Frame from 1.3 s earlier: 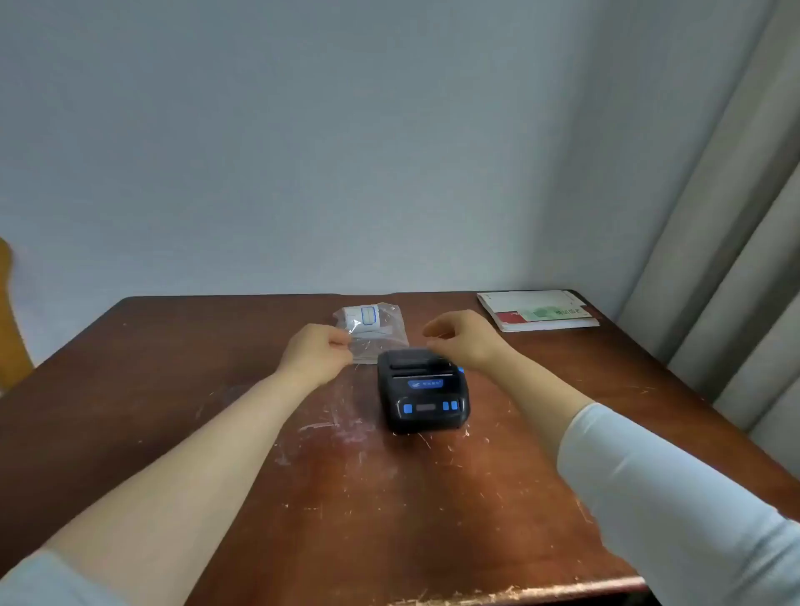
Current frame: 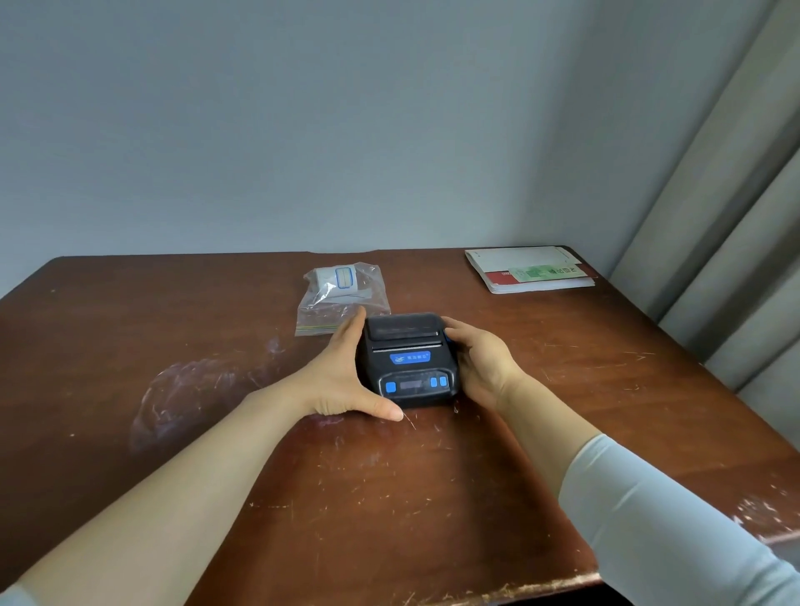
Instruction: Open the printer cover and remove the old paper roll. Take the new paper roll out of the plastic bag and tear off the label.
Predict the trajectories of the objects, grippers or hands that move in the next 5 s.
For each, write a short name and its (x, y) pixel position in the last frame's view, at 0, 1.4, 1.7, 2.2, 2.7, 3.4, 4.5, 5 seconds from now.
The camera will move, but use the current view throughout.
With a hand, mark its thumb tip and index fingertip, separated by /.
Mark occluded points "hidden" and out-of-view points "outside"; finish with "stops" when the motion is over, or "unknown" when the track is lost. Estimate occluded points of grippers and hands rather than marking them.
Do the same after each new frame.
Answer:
curled white leftover paper: hidden hidden (395, 329) (395, 329) (394, 329) (487, 281) (495, 316) (495, 316)
clear plastic zip bag: (341, 299) (341, 299) (341, 299) (341, 299) (341, 299) (341, 299) (341, 299) (318, 306)
left hand: (401, 414)/(363, 305) (400, 413)/(371, 315) (397, 412)/(383, 318) (401, 409)/(373, 320) (382, 368)/(335, 298) (377, 276)/(383, 261) (324, 318)/(334, 303) (307, 337)/(320, 337)
right hand: (448, 337)/(424, 323) (445, 339)/(438, 325) (444, 338)/(439, 324) (441, 326)/(440, 318) (409, 319)/(411, 303) (507, 305)/(506, 297) (388, 251)/(373, 244) (336, 278)/(313, 281)

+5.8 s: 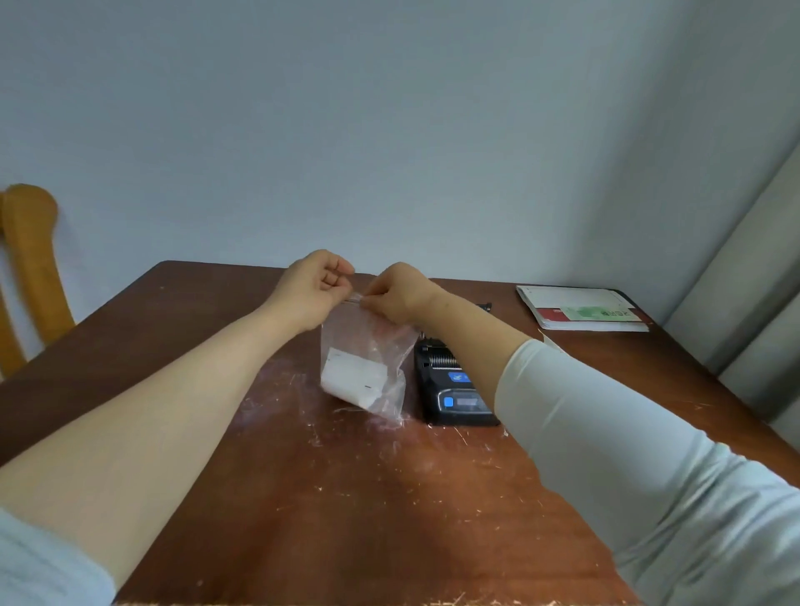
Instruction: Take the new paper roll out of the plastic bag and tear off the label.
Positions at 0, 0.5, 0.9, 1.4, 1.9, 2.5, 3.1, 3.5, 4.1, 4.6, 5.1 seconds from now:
clear plastic zip bag: (365, 356) (385, 366) (386, 369) (382, 373) (377, 373) (376, 377) (368, 373) (372, 366) (373, 358) (385, 355) (343, 342)
white paper roll with blue label: (354, 379) (362, 386) (364, 381) (366, 381) (365, 382) (367, 383) (366, 382) (366, 380) (364, 376) (371, 375) (314, 342)
left hand: (346, 286)/(350, 271) (366, 314)/(374, 331) (384, 325)/(385, 327) (409, 318)/(393, 324) (388, 320)/(378, 323) (385, 326)/(375, 331) (364, 321)/(374, 337) (355, 318)/(360, 325) (346, 311)/(343, 292) (407, 411)/(334, 334) (319, 381)/(315, 327)
right hand: (368, 302)/(379, 321) (394, 335)/(393, 328) (384, 337)/(394, 330) (380, 340)/(399, 331) (388, 336)/(386, 331) (372, 343)/(379, 338) (380, 333)/(379, 334) (400, 329)/(402, 335) (430, 315)/(412, 313) (404, 321)/(404, 325) (397, 344)/(381, 338)

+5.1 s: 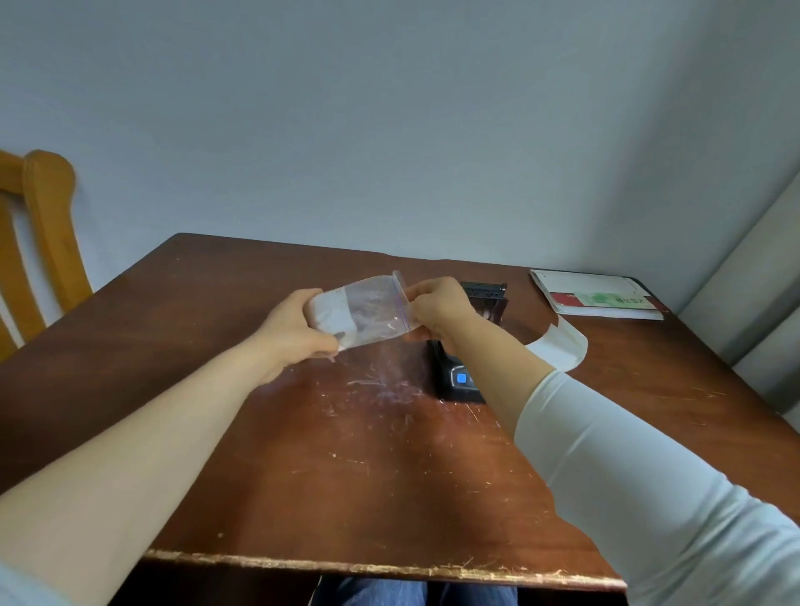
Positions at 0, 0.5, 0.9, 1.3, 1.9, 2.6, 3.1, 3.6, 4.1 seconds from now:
clear plastic zip bag: (360, 314) (342, 360) (346, 360) (345, 358) (331, 364) (321, 365) (345, 333) (355, 369) (355, 369)
white paper roll with blue label: (330, 314) (324, 354) (348, 354) (367, 353) (356, 358) (356, 349) (403, 312) (435, 308) (425, 302)
left hand: (335, 353)/(330, 300) (310, 353)/(316, 341) (317, 333)/(322, 338) (344, 332)/(344, 342) (333, 347)/(349, 335) (337, 379)/(343, 358) (352, 350)/(323, 286) (390, 286)/(394, 264) (422, 291)/(425, 289)
right hand: (412, 320)/(397, 312) (390, 329)/(375, 336) (402, 342)/(399, 332) (401, 350)/(380, 355) (385, 378)/(384, 332) (374, 354)/(380, 322) (430, 316)/(424, 295) (461, 319)/(456, 301) (460, 306)/(449, 283)

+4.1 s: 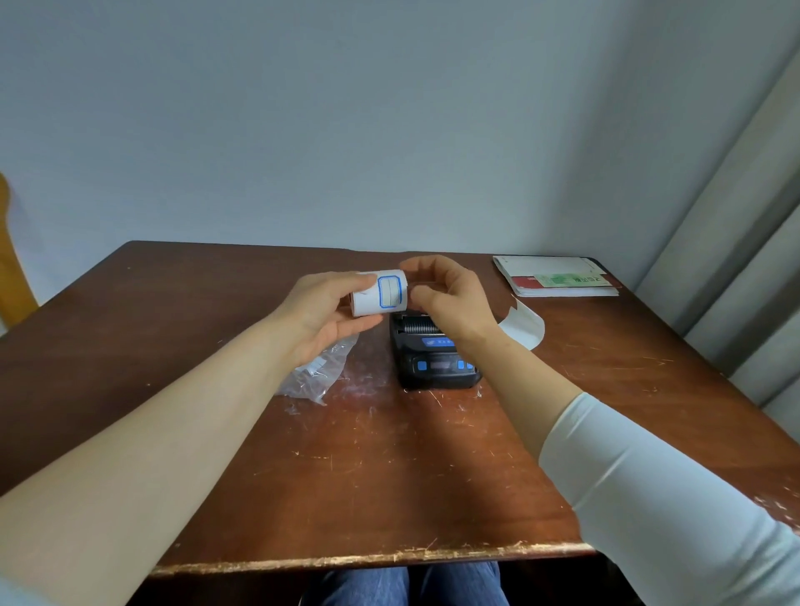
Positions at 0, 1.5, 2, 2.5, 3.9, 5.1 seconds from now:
white paper roll with blue label: (379, 294) (361, 280) (356, 277) (353, 273) (355, 283) (348, 285)
left hand: (374, 282)/(378, 281) (370, 285)/(364, 259) (366, 278)/(363, 255) (362, 270)/(356, 252) (367, 309)/(365, 270) (361, 315)/(362, 269)
right hand: (414, 295)/(402, 272) (383, 274)/(386, 270) (380, 267)/(384, 263) (379, 257)/(380, 256) (372, 284)/(372, 276) (367, 282)/(365, 272)

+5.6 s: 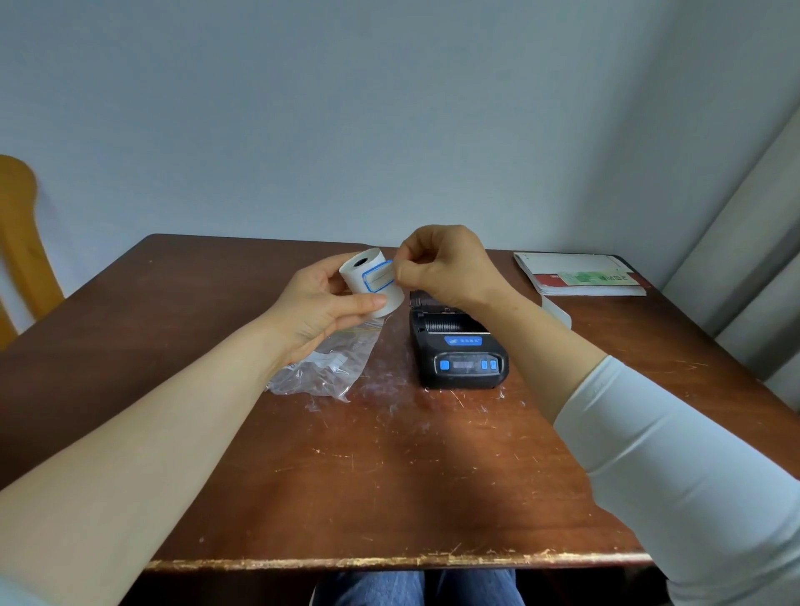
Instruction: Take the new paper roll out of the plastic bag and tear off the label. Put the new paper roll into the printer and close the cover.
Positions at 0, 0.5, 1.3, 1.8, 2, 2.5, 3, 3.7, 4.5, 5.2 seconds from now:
white paper roll with blue label: (371, 280) (370, 288) (427, 297) (464, 303) (467, 297) (457, 307) (456, 321) (462, 325) (463, 326) hidden
left hand: (382, 302)/(381, 259) (381, 289)/(387, 271) (444, 302)/(439, 291) (469, 285)/(468, 292) (462, 287)/(446, 282) (442, 300)/(426, 290) (435, 315)/(452, 298) (437, 313)/(435, 328) (452, 323)/(443, 337) (435, 291)/(419, 282)
right hand: (398, 271)/(397, 271) (405, 263)/(401, 256) (445, 272)/(445, 288) (484, 297)/(489, 300) (483, 290)/(492, 295) (469, 298)/(478, 305) (469, 323)/(484, 335) (473, 319)/(495, 325) (491, 285)/(471, 282) (485, 307)/(479, 301)

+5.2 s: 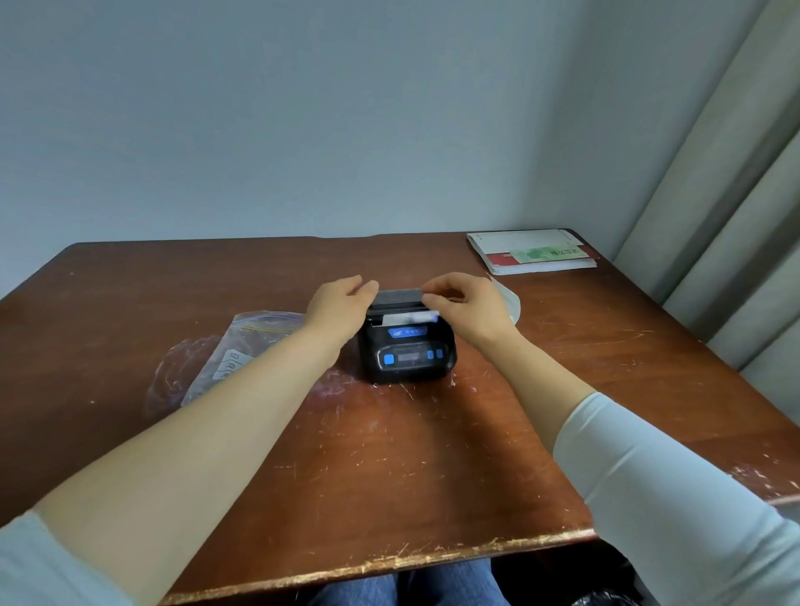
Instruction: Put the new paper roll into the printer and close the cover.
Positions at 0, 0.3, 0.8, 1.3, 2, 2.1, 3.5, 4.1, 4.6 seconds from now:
black portable printer: (408, 336) (407, 336) (406, 336) (407, 337) (400, 337) (399, 338) (397, 332) stops
left hand: (374, 282)/(360, 274) (379, 301)/(358, 290) (381, 303)/(370, 311) (381, 308)/(377, 315) (371, 309)/(349, 290) (369, 308)/(353, 287) (412, 299)/(373, 290) (397, 303)/(373, 295) (390, 298)/(366, 287)
right hand: (428, 294)/(422, 288) (433, 294)/(435, 285) (428, 299)/(431, 303) (431, 300)/(433, 298) (431, 285)/(424, 301) (426, 265)/(414, 286) (416, 338)/(422, 347) (401, 338)/(408, 349) (404, 345)/(412, 349)

